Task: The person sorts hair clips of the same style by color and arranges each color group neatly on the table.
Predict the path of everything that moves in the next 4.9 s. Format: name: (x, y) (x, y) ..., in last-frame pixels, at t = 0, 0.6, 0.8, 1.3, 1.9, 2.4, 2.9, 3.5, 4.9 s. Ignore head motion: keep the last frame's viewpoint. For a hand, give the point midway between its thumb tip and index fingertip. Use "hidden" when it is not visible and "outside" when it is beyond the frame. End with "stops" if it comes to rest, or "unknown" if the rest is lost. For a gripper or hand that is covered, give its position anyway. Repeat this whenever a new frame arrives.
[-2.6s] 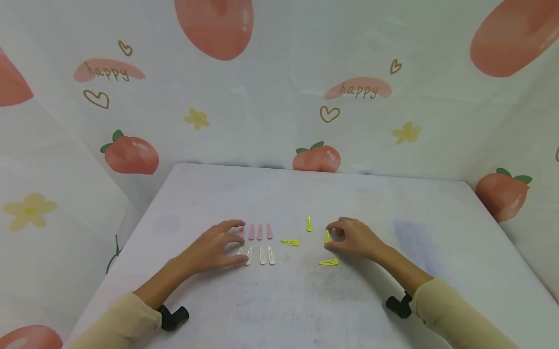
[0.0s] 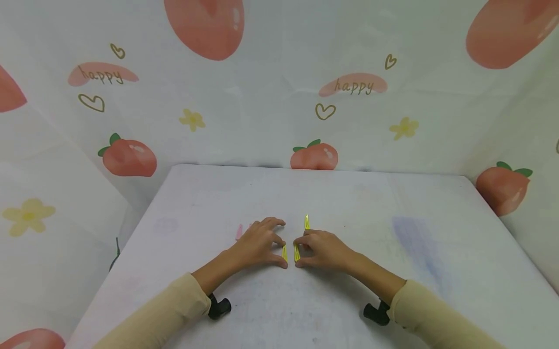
yellow hair clip: hidden hidden hidden (327, 261) (326, 261) (324, 260) (305, 253) stops
right hand: (293, 258) (289, 257) (299, 255) (328, 267) (327, 268) (321, 266) (302, 258) (304, 235) (304, 229)

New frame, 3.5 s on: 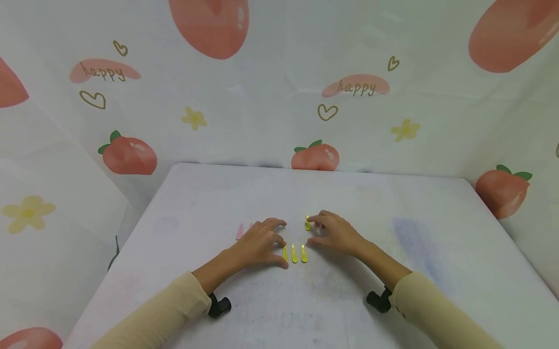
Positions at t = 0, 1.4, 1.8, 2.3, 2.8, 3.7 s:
yellow hair clip: (307, 223) (310, 225) (313, 240) (313, 252) stops
right hand: (304, 235) (305, 229) (309, 245) (309, 256) stops

